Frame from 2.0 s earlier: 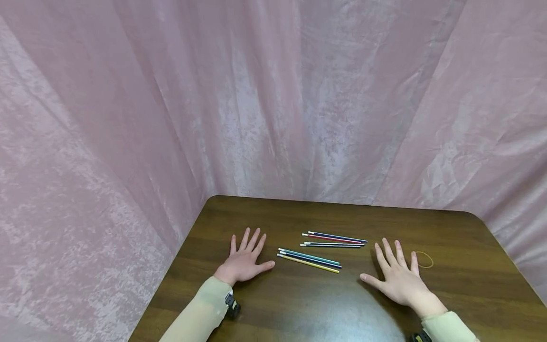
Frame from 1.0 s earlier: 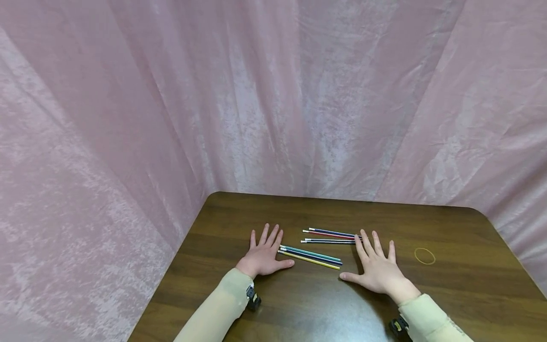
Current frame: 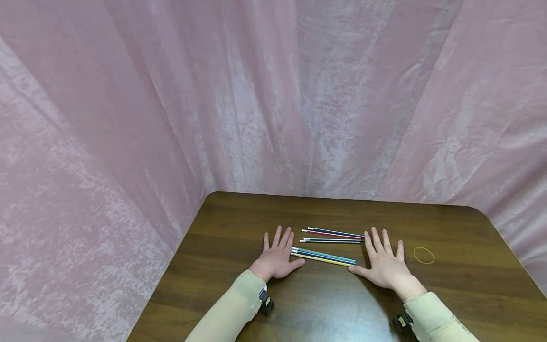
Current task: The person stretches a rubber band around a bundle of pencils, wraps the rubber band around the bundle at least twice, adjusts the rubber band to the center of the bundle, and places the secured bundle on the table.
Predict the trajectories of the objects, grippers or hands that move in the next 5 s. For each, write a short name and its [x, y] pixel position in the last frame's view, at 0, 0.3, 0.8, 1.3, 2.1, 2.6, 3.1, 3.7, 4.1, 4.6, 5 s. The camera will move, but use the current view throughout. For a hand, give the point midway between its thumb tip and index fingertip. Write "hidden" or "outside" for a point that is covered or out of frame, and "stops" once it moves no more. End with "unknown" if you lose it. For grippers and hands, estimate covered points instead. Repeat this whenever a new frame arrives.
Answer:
right hand: [353, 249] [359, 246] [362, 245] [359, 245] [358, 241] [359, 239] [356, 241] [351, 242] unknown

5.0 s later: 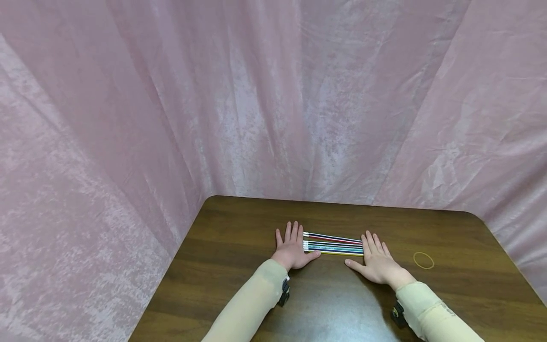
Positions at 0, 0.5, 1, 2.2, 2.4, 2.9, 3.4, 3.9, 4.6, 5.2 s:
left hand: [308, 238] [308, 238] [306, 236] [321, 237] [322, 241] [322, 244] [321, 245] [320, 252] [321, 250] [321, 240]
right hand: [351, 247] [351, 247] [352, 247] [339, 244] [337, 244] [332, 245] [332, 248] [333, 253] [333, 252] [334, 245]

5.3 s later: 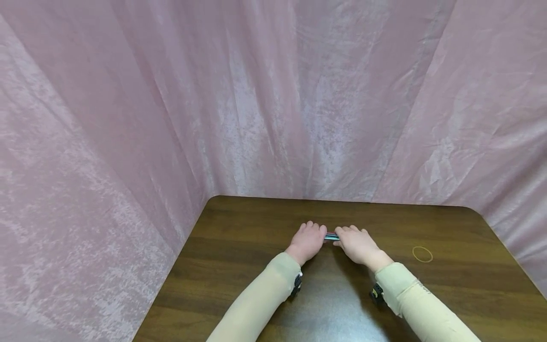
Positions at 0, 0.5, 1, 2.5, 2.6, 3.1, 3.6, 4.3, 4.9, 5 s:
left hand: [320, 237] [318, 235] [316, 235] [308, 235] stops

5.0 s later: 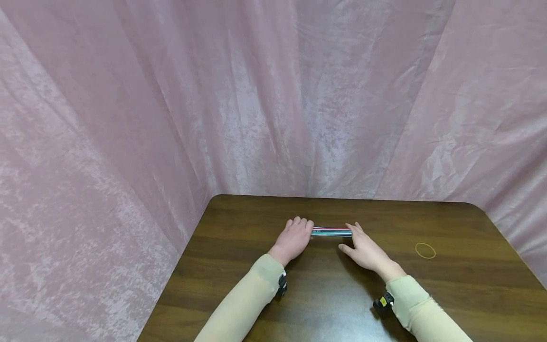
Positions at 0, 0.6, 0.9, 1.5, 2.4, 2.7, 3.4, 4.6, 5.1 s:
bundle of colored pencils: [325, 232] [324, 232] [324, 233] [323, 234] [320, 236] [317, 236] [314, 236] stops
left hand: [308, 232] [307, 232] [306, 232] [307, 235] [307, 239] [305, 239] stops
right hand: [340, 233] [339, 238] [339, 240] [341, 233] [355, 235] [374, 234] [411, 242] [422, 257] [417, 246]

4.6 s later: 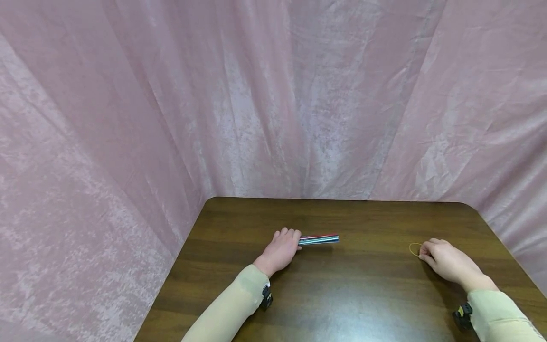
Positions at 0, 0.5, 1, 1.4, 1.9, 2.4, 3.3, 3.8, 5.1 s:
bundle of colored pencils: [310, 240] [311, 241] [314, 240] [317, 242] [316, 240] [314, 237] [314, 233] [313, 228] [311, 228]
yellow rubber band: [416, 250] [415, 245] [376, 237] [349, 236] [340, 235] [337, 233] [334, 230] [332, 228] [316, 237]
right hand: [417, 257] [412, 246] [375, 234] [350, 233] [342, 235] [338, 234] [329, 238] [327, 239] [310, 256]

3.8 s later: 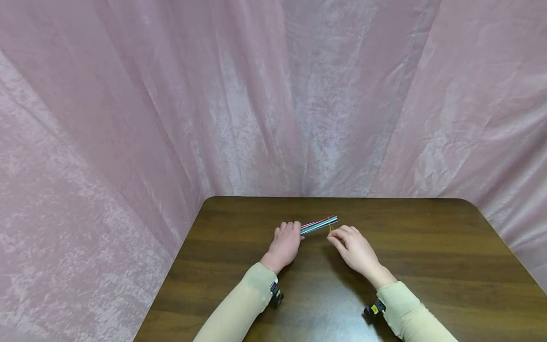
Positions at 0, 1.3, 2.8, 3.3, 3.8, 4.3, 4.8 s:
yellow rubber band: [330, 227] [313, 236] [321, 238] [324, 240] [323, 243] [324, 237] [322, 238]
right hand: [325, 238] [308, 255] [327, 221] [330, 219] [318, 230] [313, 237] [312, 236]

